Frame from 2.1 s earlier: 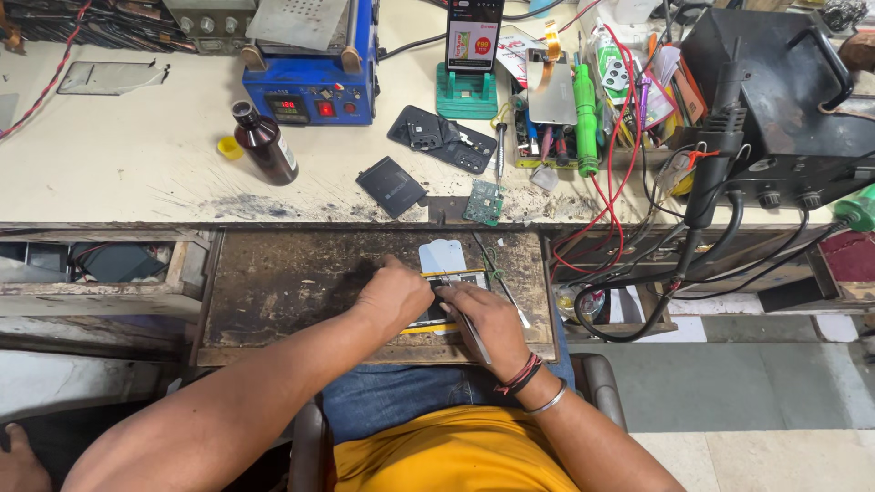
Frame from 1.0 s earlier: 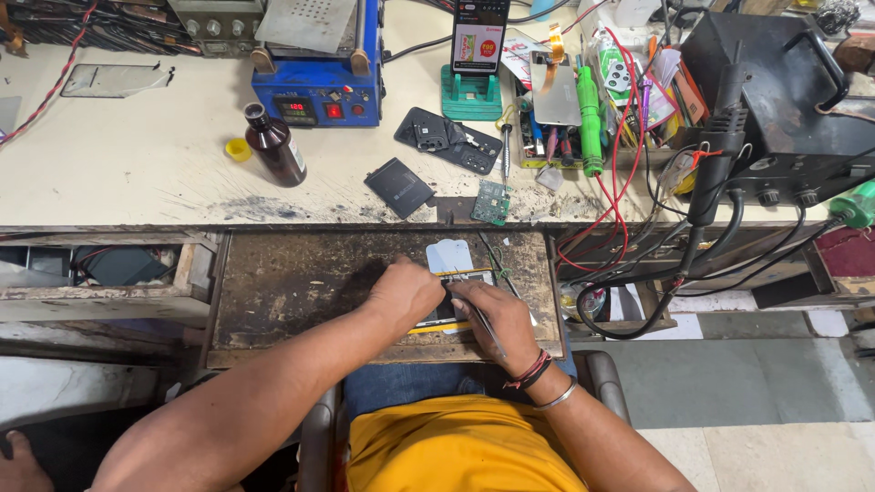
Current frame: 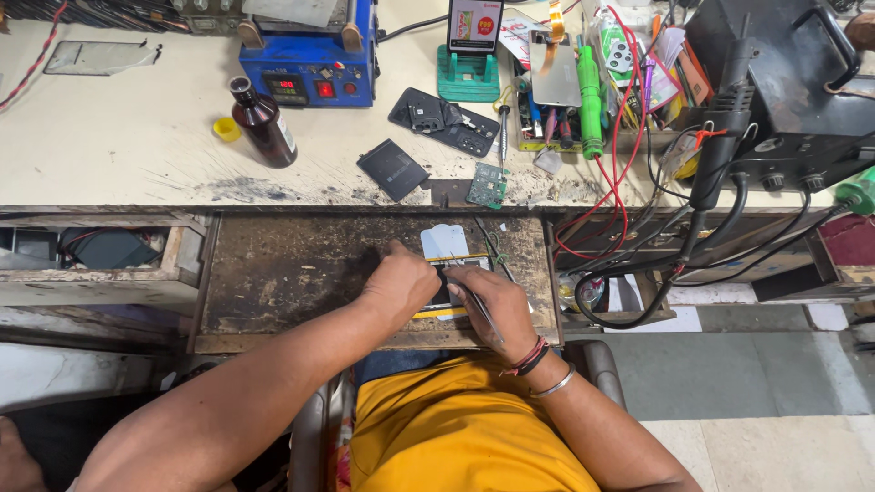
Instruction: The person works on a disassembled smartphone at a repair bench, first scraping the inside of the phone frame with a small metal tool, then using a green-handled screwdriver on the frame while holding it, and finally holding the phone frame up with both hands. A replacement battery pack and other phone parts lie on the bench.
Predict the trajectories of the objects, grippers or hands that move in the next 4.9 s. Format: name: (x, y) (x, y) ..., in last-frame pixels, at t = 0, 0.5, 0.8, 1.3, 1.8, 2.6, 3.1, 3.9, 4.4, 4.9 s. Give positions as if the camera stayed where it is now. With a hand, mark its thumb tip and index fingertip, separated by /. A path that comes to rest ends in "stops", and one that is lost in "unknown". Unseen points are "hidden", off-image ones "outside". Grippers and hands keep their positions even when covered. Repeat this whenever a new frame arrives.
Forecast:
smartphone frame: (443, 286) (442, 288) (441, 288) (437, 288) (433, 286) (426, 283) stops
metal tweezers: (483, 312) (481, 311) (480, 314) (477, 315) (473, 316) (464, 307) stops
left hand: (415, 281)/(406, 284) (415, 280)/(403, 282) (417, 279)/(405, 282) (404, 278)/(393, 278) (393, 271)/(387, 270) (388, 263)/(386, 263) (399, 261)/(393, 264) (388, 260)/(395, 261) (392, 264)/(398, 262) (397, 264)/(400, 262)

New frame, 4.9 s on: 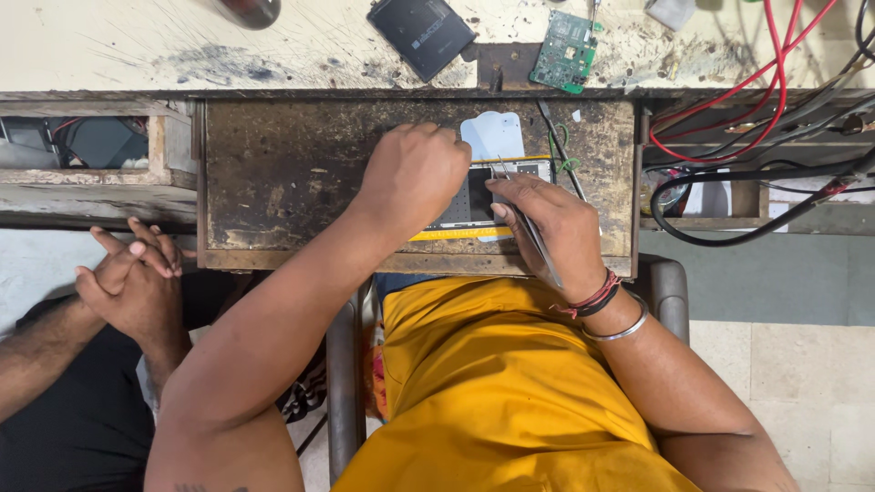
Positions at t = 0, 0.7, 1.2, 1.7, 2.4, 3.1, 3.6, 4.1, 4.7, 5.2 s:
left hand: (439, 168)/(444, 166) (430, 168)/(435, 166) (425, 171)/(432, 169) (424, 172)/(428, 172) (427, 170)/(431, 171) (440, 181)/(435, 173) (456, 186)/(448, 191) (449, 187)/(444, 190) (432, 181)/(433, 175) (431, 170)/(421, 169)

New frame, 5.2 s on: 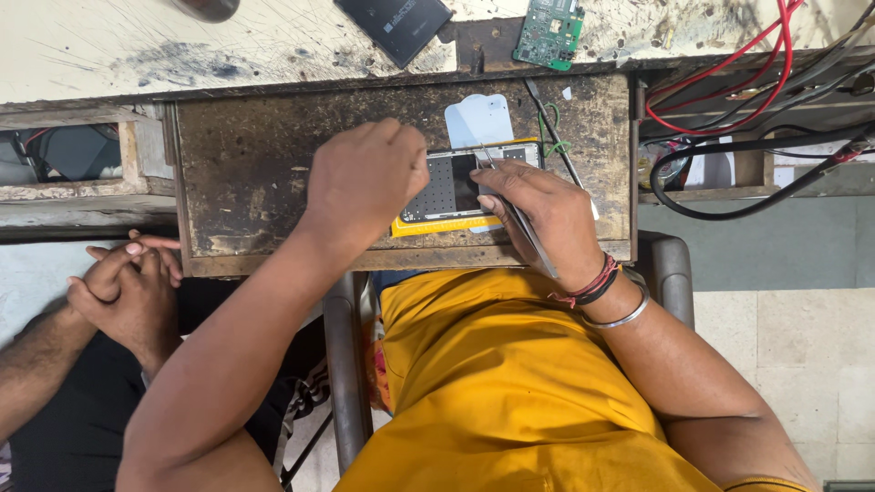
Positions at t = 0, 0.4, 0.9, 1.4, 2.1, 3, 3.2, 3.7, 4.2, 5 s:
smartphone frame: (466, 183) (467, 182) (467, 183) (469, 181) (470, 181) (466, 183) (465, 184) (465, 190) (447, 196) (438, 245)
metal tweezers: (521, 217) (522, 218) (521, 218) (524, 218) (524, 218) (525, 217) (530, 218) (612, 221) (612, 153) (581, 161)
left hand: (414, 159)/(403, 159) (422, 155)/(418, 138) (411, 162)/(412, 157) (417, 168)/(412, 161) (430, 172)/(420, 173) (415, 164)/(406, 160) (408, 168)/(394, 152) (440, 243)/(425, 156) (425, 235)/(381, 148) (400, 182)/(457, 143)
right hand: (483, 201)/(477, 175) (484, 201)/(477, 175) (484, 201)/(478, 175) (484, 202)/(478, 174) (486, 201)/(480, 175) (488, 199)/(479, 172) (494, 195)/(486, 170) (557, 194)/(554, 168) (613, 172)/(622, 149) (508, 255)/(493, 226)

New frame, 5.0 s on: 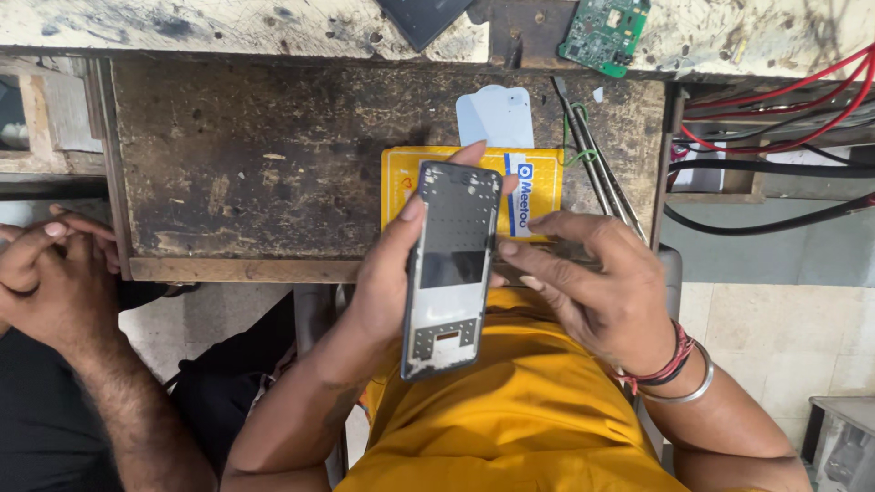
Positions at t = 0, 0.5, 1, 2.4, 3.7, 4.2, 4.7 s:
smartphone frame: (450, 269) (472, 291) (479, 293) (477, 279) (438, 234) stops
left hand: (413, 196)/(476, 146) (446, 224)/(493, 177) (459, 228)/(499, 178) (427, 240)/(474, 169) (443, 215)/(468, 191) (452, 222)/(477, 204) (448, 215)/(476, 194)
right hand: (523, 279)/(512, 249) (540, 296)/(509, 271) (543, 288)/(516, 259) (522, 300)/(521, 276) outside outside outside

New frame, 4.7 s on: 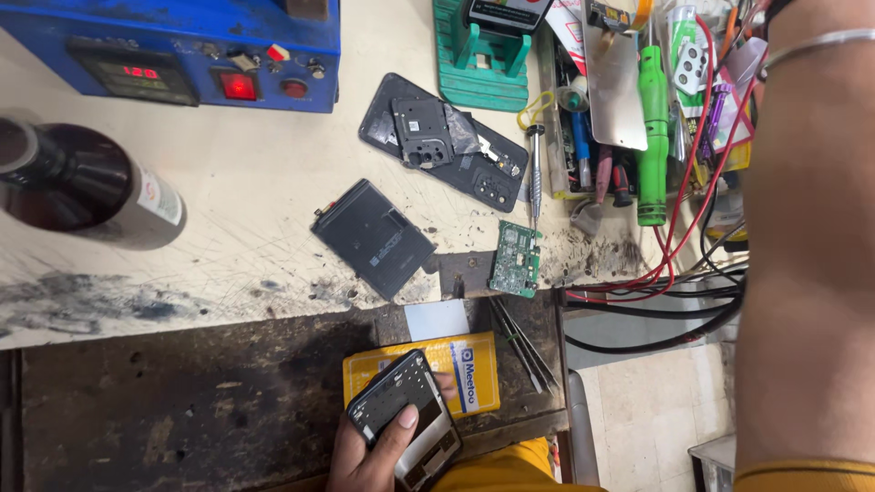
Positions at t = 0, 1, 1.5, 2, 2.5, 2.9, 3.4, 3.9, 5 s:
smartphone frame: (405, 421) (402, 409) (409, 420) (435, 462) (431, 467) (434, 466) (439, 468) (444, 468) (453, 467)
green-handled screwdriver tool with red wire: (652, 134) (730, 96) (605, 399) (535, 457) (530, 460) stops
left hand: (408, 402)/(426, 373) (396, 388)/(411, 347) (412, 407)/(400, 345) (436, 453)/(416, 386) (436, 456)/(413, 393) (440, 455)/(419, 393) (444, 457)/(424, 397) (449, 458)/(430, 400) (458, 456)/(440, 402)
right hand: (672, 62)/(703, 48) (690, 128)/(744, 109) (600, 431)/(605, 361) (525, 486)/(518, 443) (518, 489)/(510, 449) (517, 489)/(509, 447) outside/(516, 451) outside/(510, 447) (515, 489)/(509, 442)

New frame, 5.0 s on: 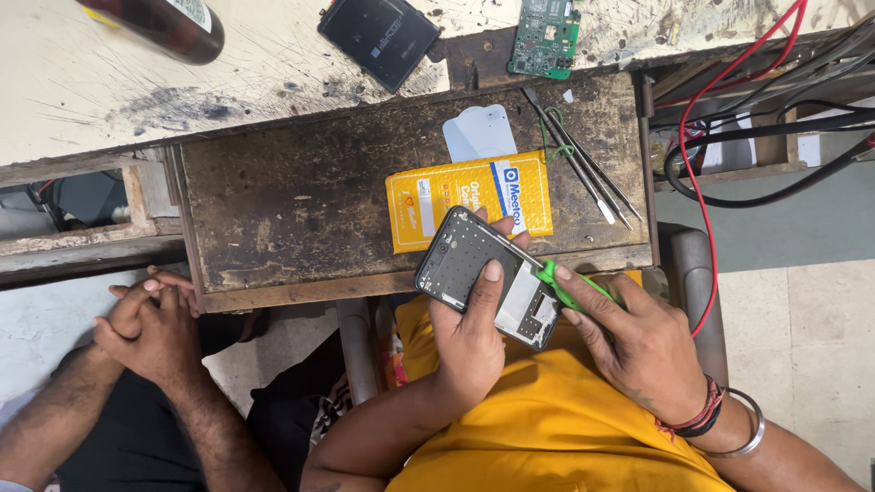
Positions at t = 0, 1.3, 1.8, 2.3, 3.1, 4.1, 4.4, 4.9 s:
green-handled screwdriver tool with red wire: (585, 291) (588, 291) (589, 290) (591, 285) (605, 293) (599, 292) (599, 291) (594, 285)
left hand: (492, 266)/(481, 221) (493, 269)/(481, 223) (497, 274)/(490, 229) (502, 274)/(507, 237) (491, 265)/(481, 218) (489, 269)/(479, 220) (492, 272)/(481, 223) (501, 273)/(490, 224)
right hand: (569, 318)/(560, 268) (573, 318)/(562, 268) (573, 316)/(562, 267) (573, 312)/(562, 263) (587, 320)/(579, 272) stops

